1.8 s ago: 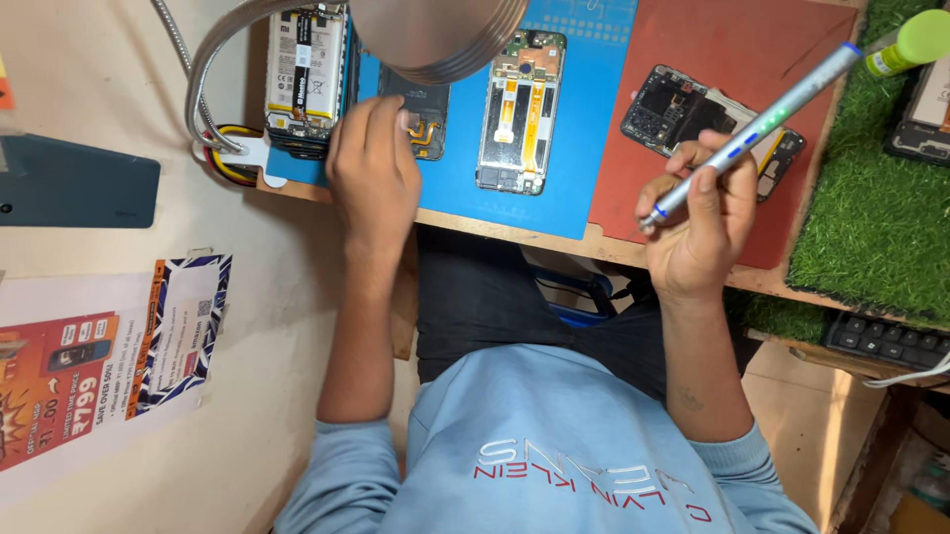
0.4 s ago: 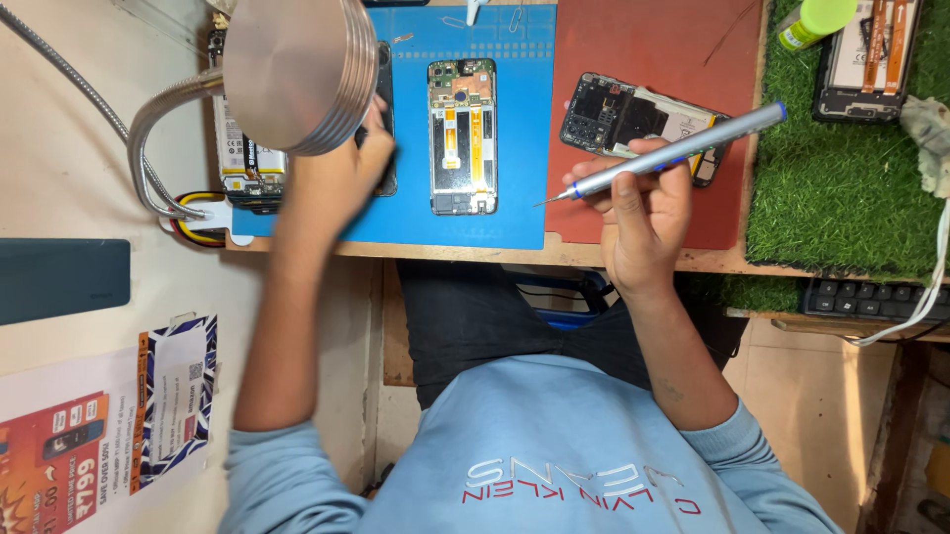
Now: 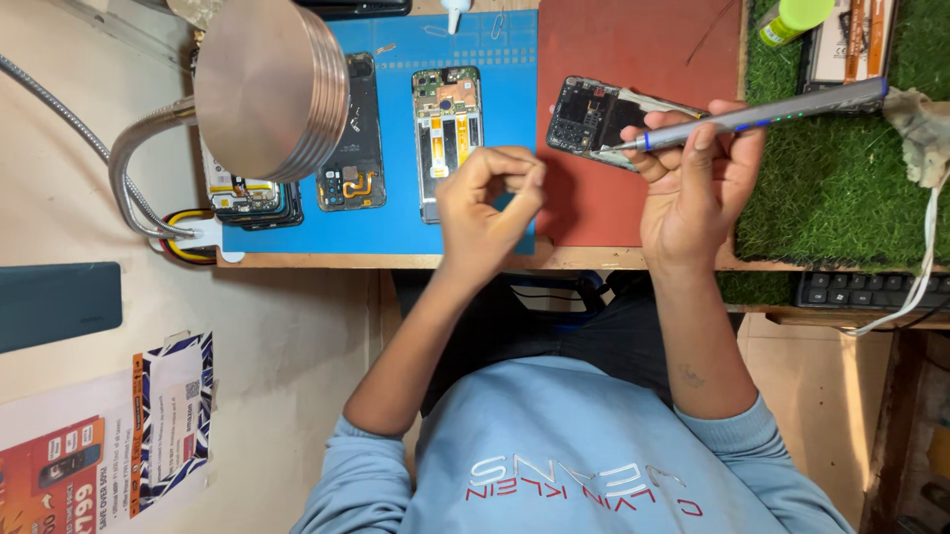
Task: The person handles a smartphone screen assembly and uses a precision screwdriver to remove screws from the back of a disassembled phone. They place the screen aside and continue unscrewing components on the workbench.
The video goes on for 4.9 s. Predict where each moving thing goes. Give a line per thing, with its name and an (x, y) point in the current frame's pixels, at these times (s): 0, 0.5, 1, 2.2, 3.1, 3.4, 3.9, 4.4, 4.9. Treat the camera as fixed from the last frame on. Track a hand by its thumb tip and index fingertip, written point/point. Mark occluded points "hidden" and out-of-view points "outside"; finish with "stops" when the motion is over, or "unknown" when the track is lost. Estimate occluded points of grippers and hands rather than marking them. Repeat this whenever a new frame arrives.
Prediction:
silver and blue precision screwdriver: (750, 117) (732, 129) (732, 129) (690, 110) (651, 109) (648, 107) (640, 118) (715, 60) (608, 9)
left hand: (538, 173)/(527, 172) (564, 176)/(556, 152) (564, 178)/(558, 134) (604, 205)/(565, 139) (614, 205)/(572, 132) (619, 205)/(575, 118) (625, 219)/(575, 120) (627, 229)/(558, 119) (624, 215)/(556, 121)
right hand: (704, 132)/(713, 106) (684, 142)/(694, 117) (679, 146)/(691, 119) (619, 132)/(650, 102) (597, 136)/(611, 117) (599, 134)/(606, 123) (595, 142)/(600, 129) (630, 98)/(640, 82) (586, 62)/(595, 21)

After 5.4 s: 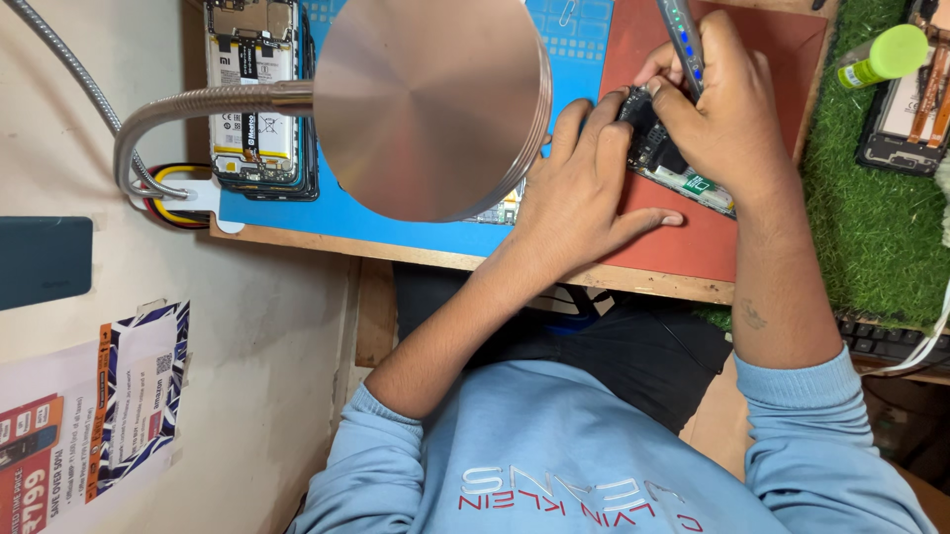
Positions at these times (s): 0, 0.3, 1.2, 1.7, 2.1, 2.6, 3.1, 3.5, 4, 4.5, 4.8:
silver and blue precision screwdriver: (681, 33) (687, 38) (702, 48) hidden hidden hidden (400, 40) (400, 42) (396, 41) (401, 36) (395, 41)
left hand: (680, 222)/(622, 124) (677, 218)/(626, 109) (678, 212)/(629, 113) (674, 207)/(624, 113) (675, 200)/(630, 116) (671, 202)/(631, 101) (647, 183)/(619, 92) (653, 185)/(619, 85) (656, 192)/(621, 89) (647, 188)/(614, 97) (646, 189)/(614, 95)
right hand: (662, 75)/(682, 71) (646, 77)/(672, 59) (651, 80)/(652, 72) (645, 65)/(646, 70) unknown

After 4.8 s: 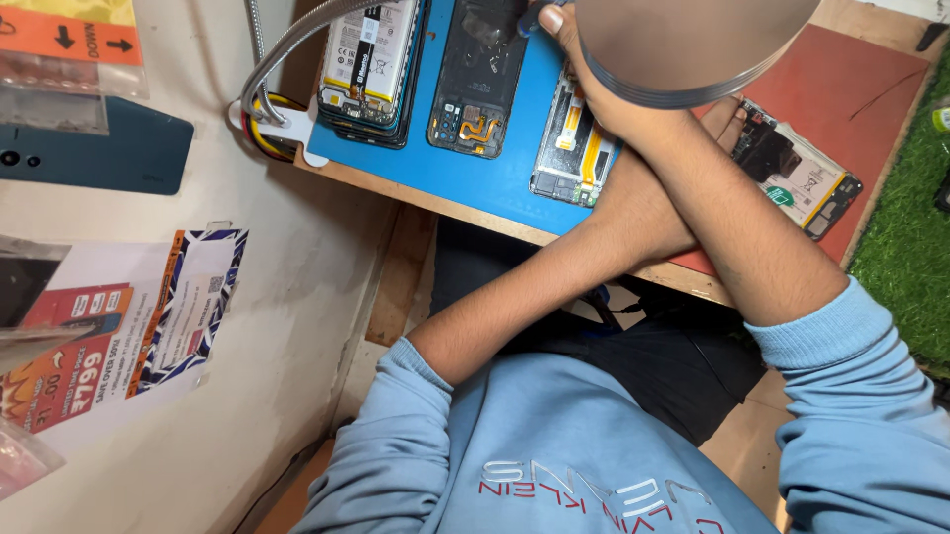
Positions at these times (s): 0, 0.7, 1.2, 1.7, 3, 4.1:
silver and blue precision screwdriver: (531, 16) (813, 42) (846, 59) stops
left hand: (737, 207)/(727, 111) (747, 222)/(724, 126) (751, 228)/(731, 128) stops
right hand: (551, 19)/(572, 62) (850, 24)/outside (828, 62)/(841, 49) (818, 63)/(830, 54) (832, 63)/(861, 34) (827, 60)/(852, 39)

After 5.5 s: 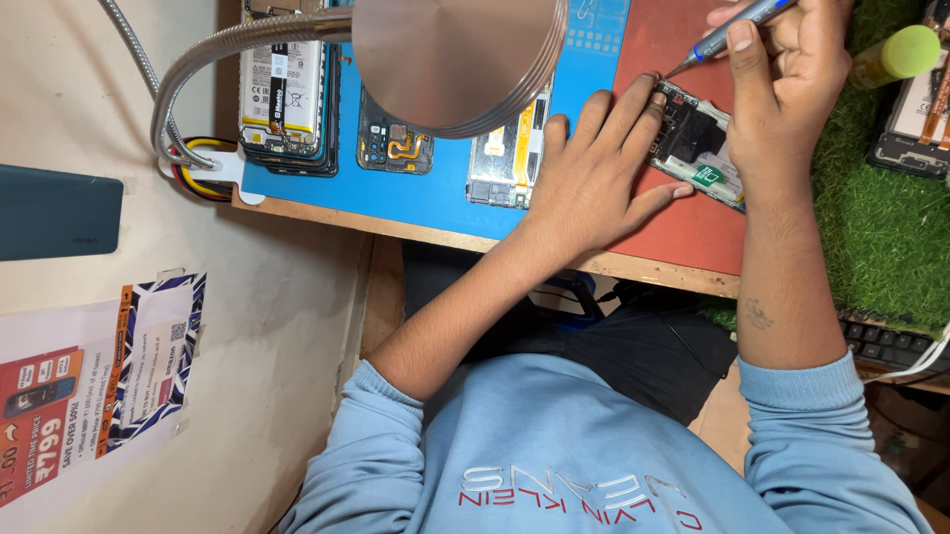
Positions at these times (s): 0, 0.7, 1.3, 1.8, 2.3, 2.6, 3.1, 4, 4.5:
silver and blue precision screwdriver: (754, 15) (762, 20) (755, 29) (761, 28) (761, 27) (761, 26) (777, 25) (755, 21) (755, 20)
left hand: (685, 195)/(651, 107) (645, 131)/(629, 86) (631, 123)/(630, 113) (626, 120)/(629, 116) (624, 119)/(630, 116) (625, 119)/(629, 117) (645, 134)/(630, 96) (652, 159)/(642, 97) (663, 157)/(640, 90)
right hand: (735, 19)/outside (760, 21)/outside (733, 43)/(751, 5) (746, 41)/(760, 4) (742, 44)/(760, 5) (742, 43)/(759, 4) (750, 36)/(768, 1) (713, 36)/(732, 22) (713, 42)/(729, 30)

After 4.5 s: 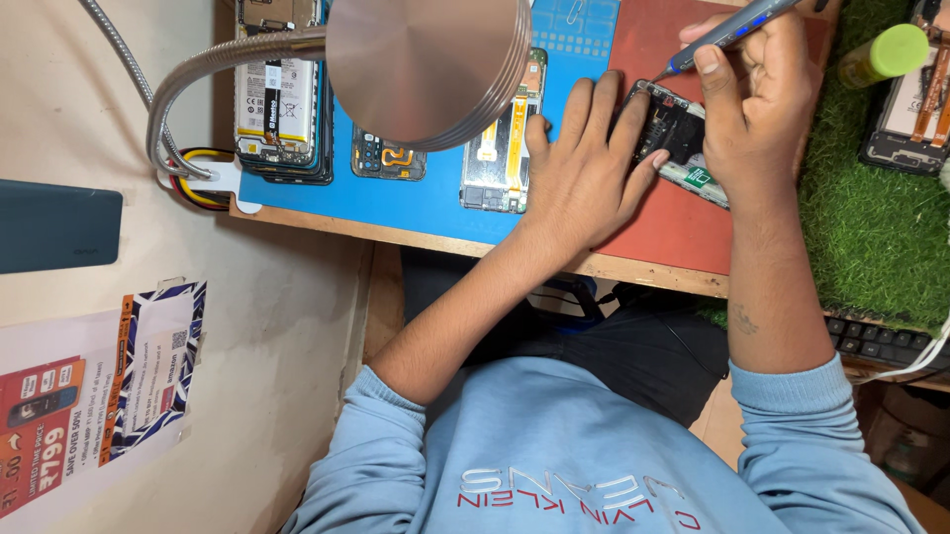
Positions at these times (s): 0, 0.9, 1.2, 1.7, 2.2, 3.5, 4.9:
silver and blue precision screwdriver: (747, 21) (734, 22) (730, 23) (717, 23) (719, 19) (405, 34) outside
right hand: (706, 44)/(721, 31) (691, 50)/(707, 28) (687, 51)/(699, 32) (680, 51)/(690, 36) (689, 50)/(693, 36) (428, 20)/(421, 21) (645, 2)/outside

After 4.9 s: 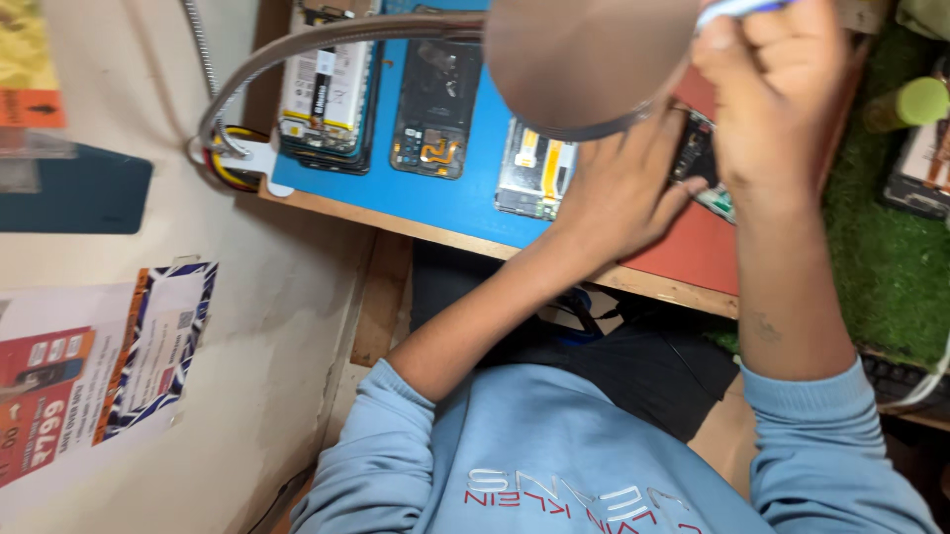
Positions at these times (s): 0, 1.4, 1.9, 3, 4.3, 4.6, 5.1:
silver and blue precision screwdriver: (742, 7) (849, 90) (855, 91) (864, 87) (856, 99) stops
left hand: (691, 182)/(671, 116) (666, 146)/(667, 142) (665, 145)/(666, 140) (711, 198)/(684, 125) (679, 172)/(691, 145) stops
right hand: (710, 33)/(725, 13) (784, 112)/(806, 61) (783, 112)/(804, 63) (788, 106)/(837, 54) (794, 122)/(824, 77) stops

